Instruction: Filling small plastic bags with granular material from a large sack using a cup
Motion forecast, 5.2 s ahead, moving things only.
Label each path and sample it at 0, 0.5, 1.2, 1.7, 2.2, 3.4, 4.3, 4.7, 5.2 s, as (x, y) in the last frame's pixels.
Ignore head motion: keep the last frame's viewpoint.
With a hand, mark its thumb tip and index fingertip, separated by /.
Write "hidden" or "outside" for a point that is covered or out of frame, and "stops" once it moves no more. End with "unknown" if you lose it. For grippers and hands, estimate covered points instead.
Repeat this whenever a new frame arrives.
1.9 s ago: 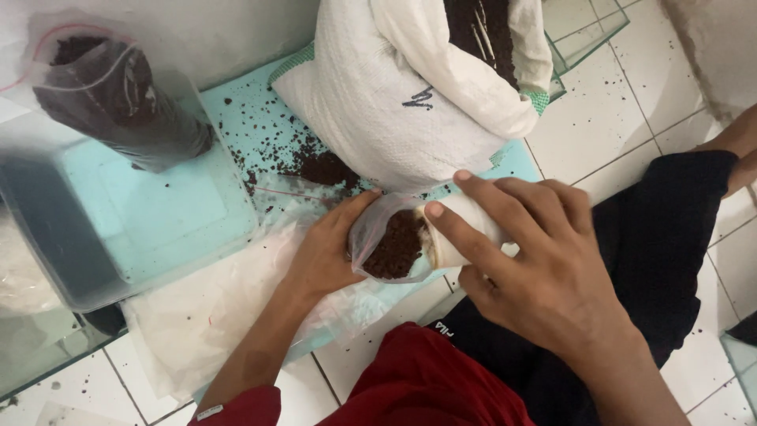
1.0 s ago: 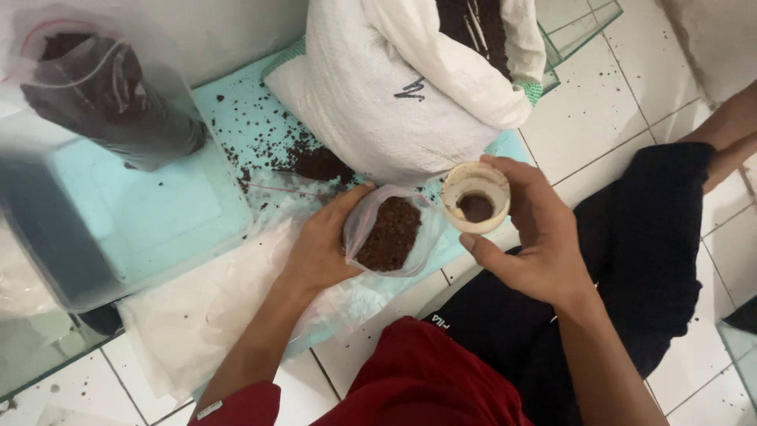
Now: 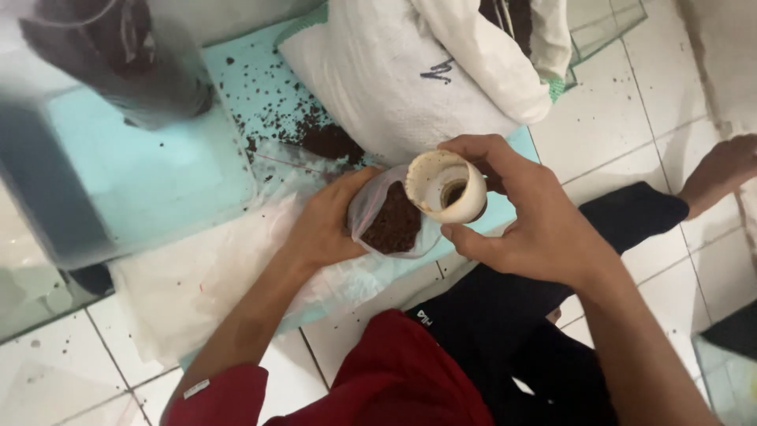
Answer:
small white plastic cup: (446, 187) (472, 180) (328, 285) (329, 286) (325, 281) (312, 278) (324, 264) (333, 250) (383, 247)
clear zip bag full of brown granules: (390, 217) (377, 193) (319, 170) (196, 149) (160, 150) (103, 141) (121, 148) stops
left hand: (387, 239)/(377, 172) (386, 236)/(352, 161) (337, 226)/(276, 148) (285, 214)/(203, 152) (265, 221)/(186, 155) (160, 187)/(39, 145) (272, 411)/(246, 411) (294, 392)/(272, 392) (320, 277)/(314, 256)
right hand: (446, 227)/(442, 150) (461, 219)/(484, 143) (327, 315)/(330, 266) (321, 317)/(331, 267) (318, 316)/(328, 261) (301, 313)/(307, 260) (312, 296)/(327, 244) (326, 304)/(334, 223) (388, 284)/(380, 229)

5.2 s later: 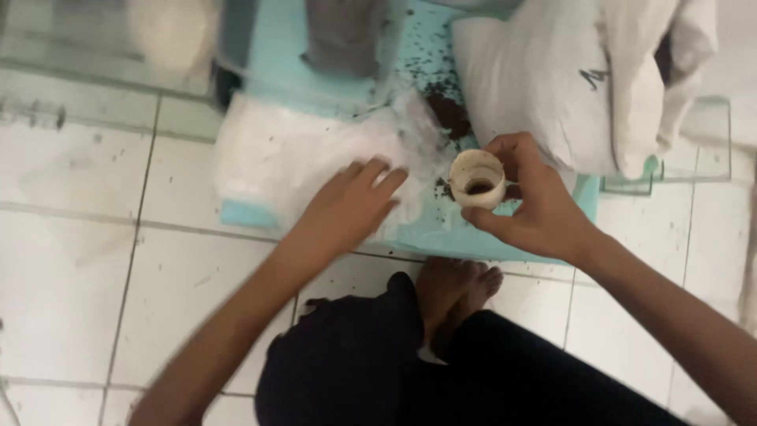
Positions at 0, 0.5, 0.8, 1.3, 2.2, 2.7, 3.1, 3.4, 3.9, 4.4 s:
small white plastic cup: (477, 180) (506, 159) (534, 165) (630, 162) (564, 175) (598, 188) outside (639, 43) (613, 46) hidden
clear zip bag with red seal: hidden hidden (407, 163) (511, 122) (484, 154) (506, 153) (497, 163) (486, 172) (485, 163) (507, 153)
large white woven sack of granules: (585, 89) (585, 89) (585, 89) (585, 89) (585, 89) (585, 89) (585, 89) (585, 89) (561, 69) (588, 35)
left hand: (389, 199)/(396, 177) (400, 192)/(412, 129) (408, 149)/(434, 131) (522, 141)/(541, 108) (504, 160)/(495, 157) (500, 170)/(481, 133) (490, 185)/(480, 136) (480, 190)/(464, 146) (482, 184)/(462, 133) (503, 176)/(486, 126)
right hand: (468, 209)/(490, 157) (505, 196)/(519, 134) (533, 195)/(553, 131) (620, 193)/(632, 117) (556, 213)/(560, 143) (583, 228)/(594, 145) (699, 118)/outside (637, 57)/(631, 4) (672, 92)/(677, 86) outside

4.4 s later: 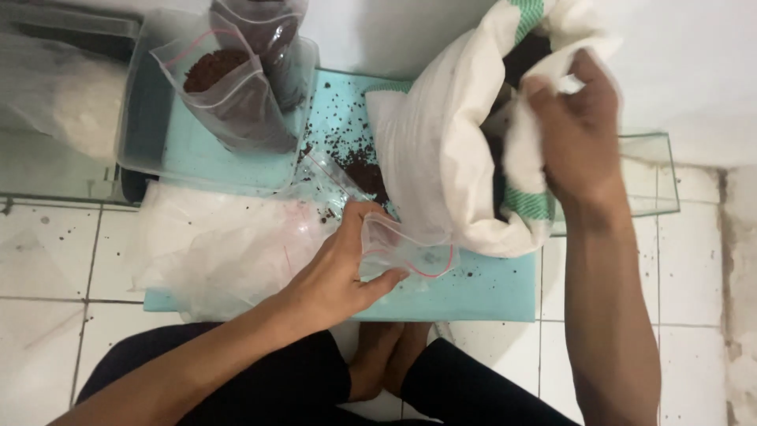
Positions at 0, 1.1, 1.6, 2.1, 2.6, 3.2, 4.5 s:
small white plastic cup: hidden (551, 96) (518, 128) (566, 104) (601, 201) (444, 275) (426, 264)
clear zip bag with red seal: (406, 251) (387, 286) (417, 272) (370, 233) (398, 252) (390, 254) (375, 268)
large white woven sack of granules: (485, 130) (513, 135) stops
left hand: (403, 274)/(384, 224) (389, 316)/(373, 259) (413, 302)/(401, 245) (377, 250)/(374, 212) (385, 263)/(368, 229) (390, 276)/(376, 233) (406, 294)/(396, 232)
right hand: (532, 89)/(545, 90) (542, 146)/(558, 70) (516, 158)/(498, 106) (546, 151)/(581, 82) (557, 260)/(598, 160) (464, 311)/(425, 240) (432, 303)/(408, 232)

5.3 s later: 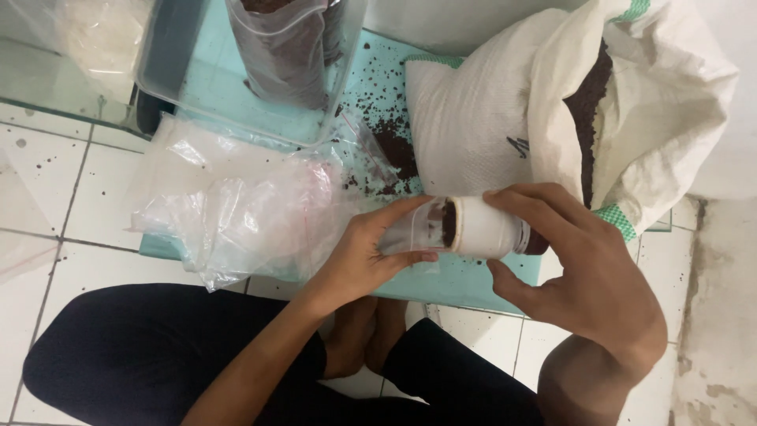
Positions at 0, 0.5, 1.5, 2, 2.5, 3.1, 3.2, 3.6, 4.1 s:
small white plastic cup: (490, 227) (482, 221) (458, 218) (452, 229) (446, 217) (453, 217) (445, 218) (456, 225) (438, 234)
clear zip bag with red seal: (412, 230) (408, 226) (401, 227) (399, 230) (400, 209) (394, 199) (395, 197) (378, 198) (397, 212)
left hand: (434, 257)/(433, 201) (424, 247)/(428, 198) (430, 250)/(423, 190) (431, 259)/(427, 193) (453, 260)/(369, 177) (407, 225)/(373, 221) (397, 217)/(375, 236) (414, 247)/(388, 253) (432, 256)/(383, 169)
right hand: (490, 265)/(485, 204) (491, 255)/(484, 197) (466, 250)/(455, 192) (451, 264)/(446, 200) (432, 255)/(450, 183) (444, 252)/(463, 179) (438, 253)/(455, 179) (442, 258)/(457, 188) (429, 268)/(436, 200)

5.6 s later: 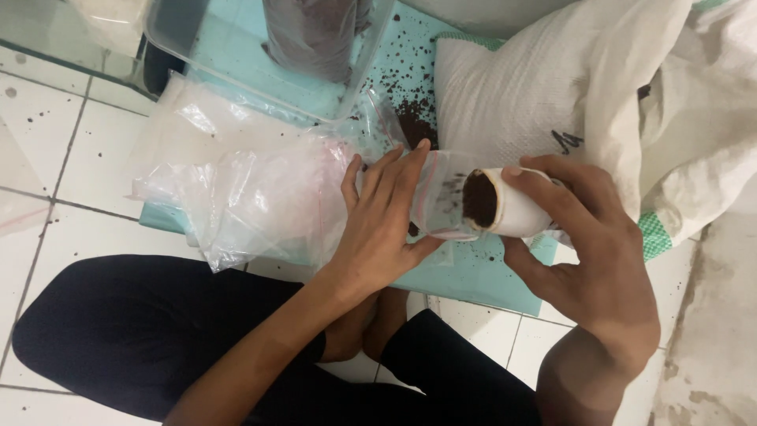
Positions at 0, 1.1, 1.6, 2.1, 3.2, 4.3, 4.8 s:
small white plastic cup: (509, 202) (513, 193) (522, 186) (522, 191) (527, 195) (531, 189) (516, 199)
left hand: (457, 232)/(424, 151) (454, 230)/(428, 152) (455, 230)/(428, 153) (455, 230)/(427, 153) (453, 228)/(431, 155) (456, 234)/(435, 162) (456, 229)/(433, 155)
right hand: (514, 232)/(511, 177) (518, 217)/(519, 163) (520, 215)/(526, 162) (528, 211)/(526, 165) (541, 200)/(514, 183) (540, 206)/(514, 183) (537, 203)/(501, 183)

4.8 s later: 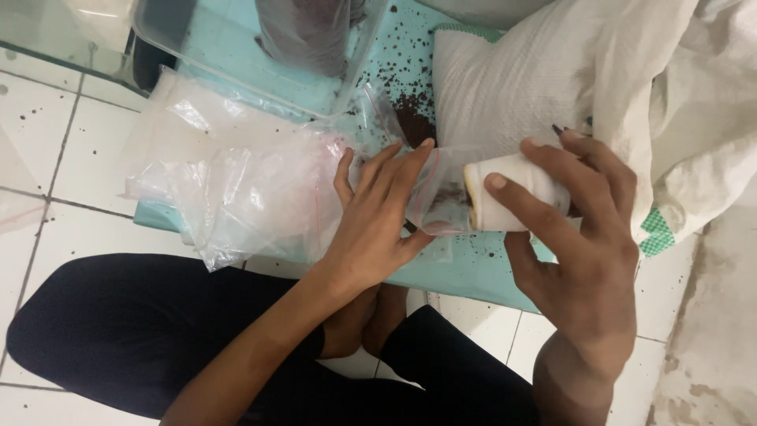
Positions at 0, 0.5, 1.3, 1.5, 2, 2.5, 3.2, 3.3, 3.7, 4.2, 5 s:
small white plastic cup: (512, 194) (502, 185) (689, 126) (665, 130) (654, 78) (730, 115) (553, 203) (542, 204) (507, 210) (496, 184) (497, 199)
clear zip bag with red seal: (441, 193) (436, 190) (444, 186) (441, 187) (444, 166) (441, 193) (422, 217) (424, 218) (409, 211) (421, 199) (428, 205)
left hand: (452, 225)/(428, 148) (448, 223)/(426, 147) (446, 222)/(433, 151) (443, 221)/(430, 142) (449, 207)/(431, 134) (448, 232)/(435, 156) (401, 183)/(415, 177) (405, 182)/(415, 176) (387, 162)/(400, 155) (436, 259)/(409, 132) (460, 250)/(411, 140)
right hand: (534, 198)/(497, 177) (510, 207)/(515, 157) (679, 168)/(731, 98) (666, 158)/(687, 97) (636, 115)/(679, 45) (674, 157)/outside (545, 237)/(599, 170) (541, 239)/(594, 172) (521, 233)/(547, 181) (514, 211)/(528, 162) (538, 219)/(529, 180)

